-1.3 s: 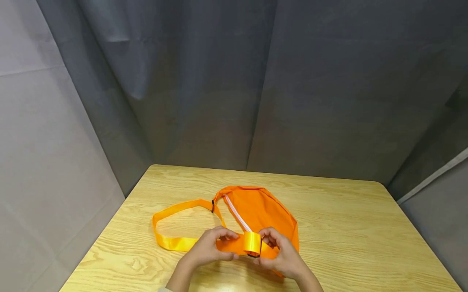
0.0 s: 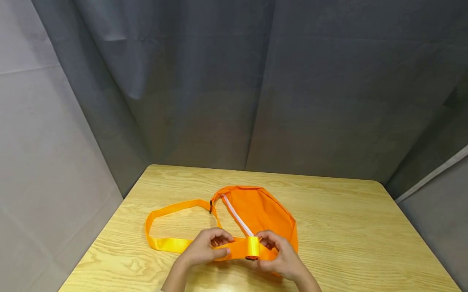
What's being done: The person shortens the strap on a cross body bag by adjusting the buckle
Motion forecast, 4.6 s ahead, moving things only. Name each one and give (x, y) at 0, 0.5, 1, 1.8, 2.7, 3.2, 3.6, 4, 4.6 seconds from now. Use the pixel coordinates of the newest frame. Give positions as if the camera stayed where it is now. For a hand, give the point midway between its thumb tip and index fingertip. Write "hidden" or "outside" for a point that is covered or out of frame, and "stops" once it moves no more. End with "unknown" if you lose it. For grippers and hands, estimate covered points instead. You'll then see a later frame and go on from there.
left hand: (238, 243) (240, 240) (246, 242) (242, 241) (231, 241) (228, 241) (231, 240) (237, 245) (235, 244)
right hand: (260, 248) (263, 246) (260, 248) (263, 247) (266, 248) (268, 250) (271, 247) (283, 245) (280, 250)

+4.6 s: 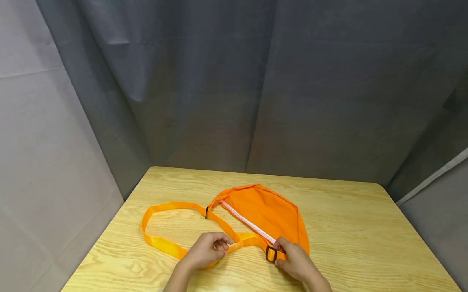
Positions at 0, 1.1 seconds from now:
left hand: (235, 246) (217, 200)
right hand: (280, 252) (263, 246)

